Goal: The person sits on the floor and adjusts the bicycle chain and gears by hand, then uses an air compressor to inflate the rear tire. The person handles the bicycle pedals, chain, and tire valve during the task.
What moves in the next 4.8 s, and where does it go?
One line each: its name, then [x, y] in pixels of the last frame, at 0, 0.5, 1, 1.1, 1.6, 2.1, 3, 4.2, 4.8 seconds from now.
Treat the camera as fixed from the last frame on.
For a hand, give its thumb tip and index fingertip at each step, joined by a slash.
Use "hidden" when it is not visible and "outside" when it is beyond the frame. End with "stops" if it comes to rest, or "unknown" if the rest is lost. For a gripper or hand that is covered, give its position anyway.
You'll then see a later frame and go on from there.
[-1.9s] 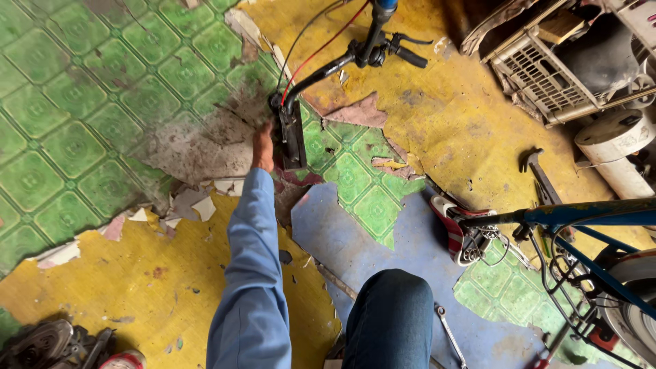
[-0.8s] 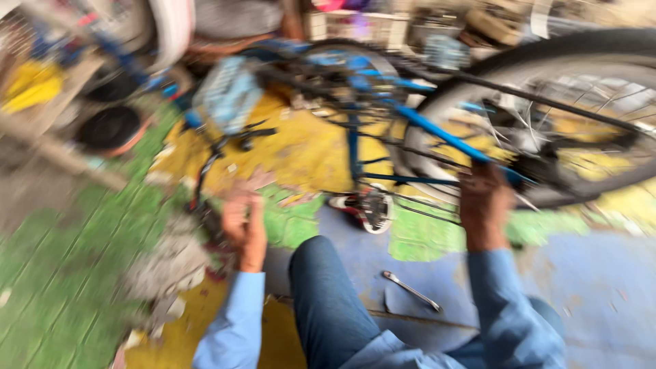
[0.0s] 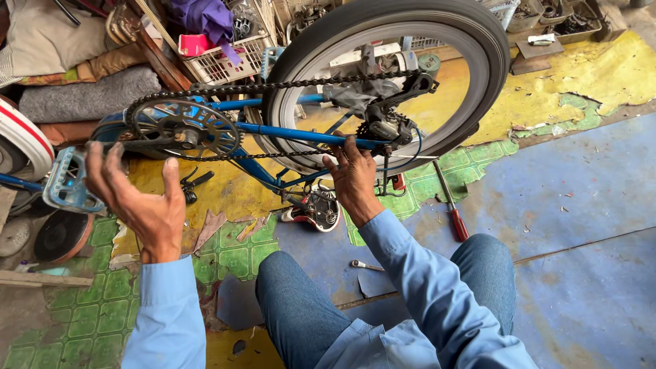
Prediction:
left hand: [171, 159]/[119, 150] [211, 162]/[171, 138] [212, 165]/[175, 140] [212, 165]/[175, 139] [210, 166]/[173, 140] stops
right hand: [352, 138]/[347, 139] [352, 140]/[347, 141] [350, 141]/[349, 142] [350, 142]/[349, 141] [352, 142]/[349, 143] [352, 139]/[346, 140] [352, 139]/[348, 140] [401, 184]/[397, 182] [358, 187]/[360, 179]

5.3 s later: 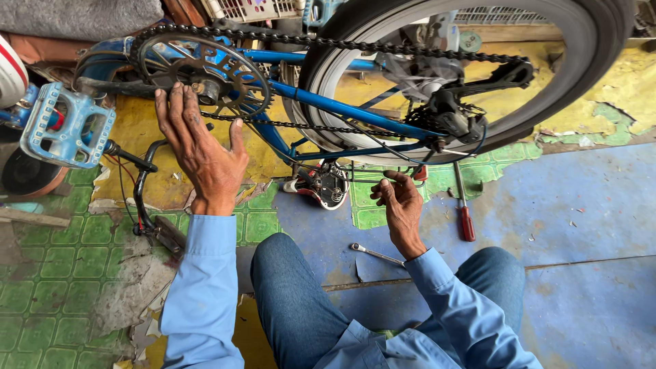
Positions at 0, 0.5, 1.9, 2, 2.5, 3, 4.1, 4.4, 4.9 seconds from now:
bicycle rear wheel with black tire: [461, 67] [461, 67] [461, 67] [461, 67] [461, 67] [461, 67] [458, 77] [471, 64] [466, 47]
left hand: [240, 121]/[190, 88] [239, 119]/[190, 88] [238, 125]/[188, 90] [238, 122]/[189, 89] [232, 120]/[188, 88] [238, 167]/[184, 113] [547, 1]/[463, 42] outside outside
right hand: [383, 181]/[384, 175] [369, 178]/[371, 173] [356, 186]/[360, 172] [366, 183]/[370, 168] [401, 177]/[399, 167] [554, 169]/[526, 167] unknown

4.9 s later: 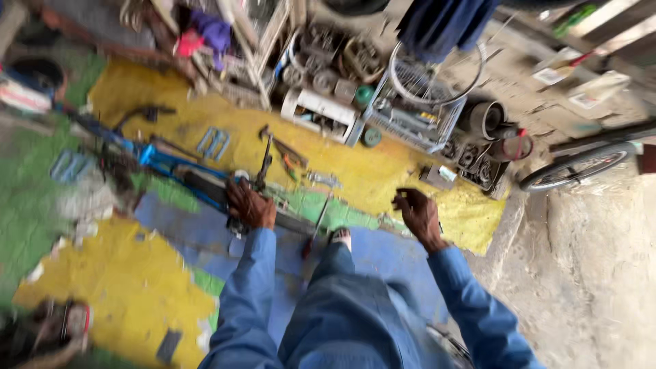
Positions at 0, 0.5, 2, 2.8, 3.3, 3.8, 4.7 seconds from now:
bicycle rear wheel with black tire: [251, 205] [251, 200] [245, 201] [240, 198] [238, 198] [233, 196] [242, 190]
black bicycle kickstand: [265, 164] [265, 164] [265, 164] [265, 164] [265, 164] [275, 170] [296, 200]
left hand: [260, 190]/[238, 177] [244, 193]/[224, 208] [302, 222]/[289, 235] [278, 212]/[266, 223] [291, 221]/[277, 228] [281, 216]/[271, 224] [250, 200]/[247, 209]
right hand: [396, 195]/[397, 189] [363, 155]/[359, 152] [351, 169]/[348, 168] [346, 176]/[342, 175] [295, 146]/[282, 129] [300, 158]/[298, 158] [334, 215]/[315, 204]

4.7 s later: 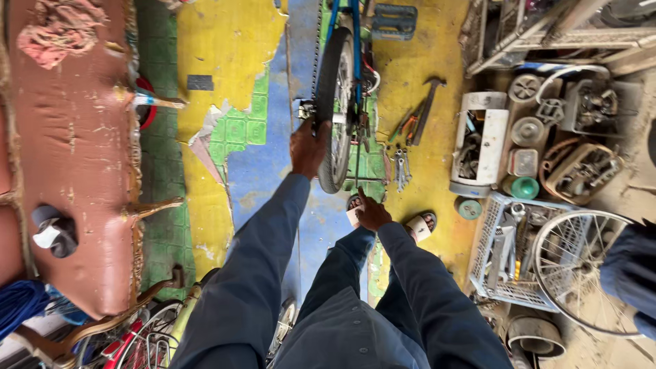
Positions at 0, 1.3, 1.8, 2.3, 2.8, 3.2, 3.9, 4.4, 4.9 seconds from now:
bicycle rear wheel with black tire: [336, 109] [332, 106] [331, 127] [331, 127] hidden hidden hidden hidden hidden
black bicycle kickstand: [359, 159] [384, 114] [383, 119] [383, 119] hidden hidden hidden hidden hidden
left hand: [328, 122]/[319, 122] [332, 184]/[320, 175] [318, 217]/[304, 205] [220, 347]/[218, 339] outside outside outside outside outside
right hand: [354, 208]/[360, 183] [412, 105]/[423, 96] [373, 178]/[375, 175] [242, 320]/[237, 309] outside outside outside outside outside

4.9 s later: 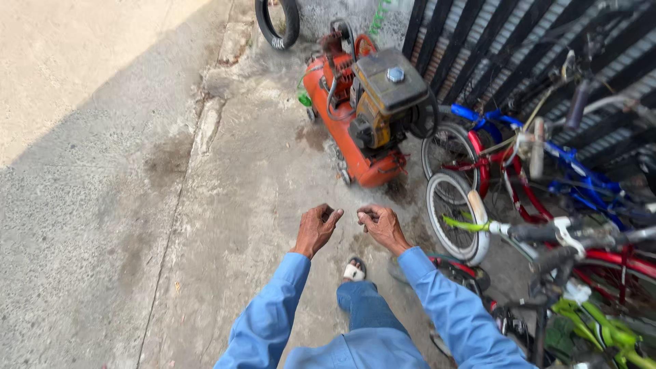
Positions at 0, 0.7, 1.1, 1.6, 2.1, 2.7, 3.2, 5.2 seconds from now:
left hand: [342, 210]/[333, 218] [358, 95]/[351, 99] [358, 57]/[351, 60] [361, 47]/[360, 63] [376, 50]/[376, 72] [380, 60]/[378, 79] [386, 50]/[381, 72] unknown
right hand: [361, 212]/[360, 211] [388, 109]/[389, 110] [384, 74]/[390, 73] [386, 53]/[399, 46] [391, 40]/[408, 41] stops

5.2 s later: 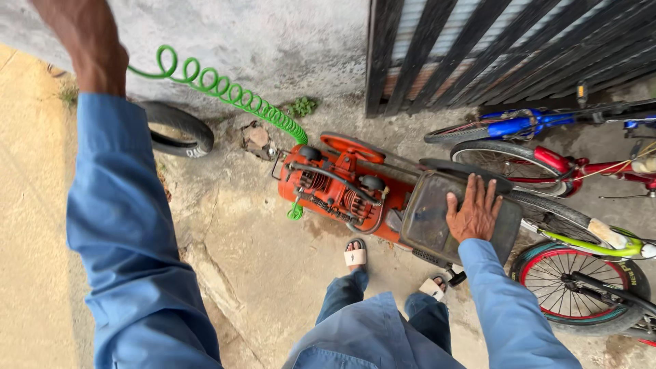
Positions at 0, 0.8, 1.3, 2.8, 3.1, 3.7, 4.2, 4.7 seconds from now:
green coiled air hose with metal inflator: hidden [243, 271] [326, 295] [328, 283] [335, 284] [342, 314] [367, 337] outside
right hand: [450, 194]/[473, 175] [365, 277]/[361, 261] [355, 319]/[349, 315] [411, 343]/[404, 335] [412, 350]/[404, 340] outside/[414, 368] outside outside

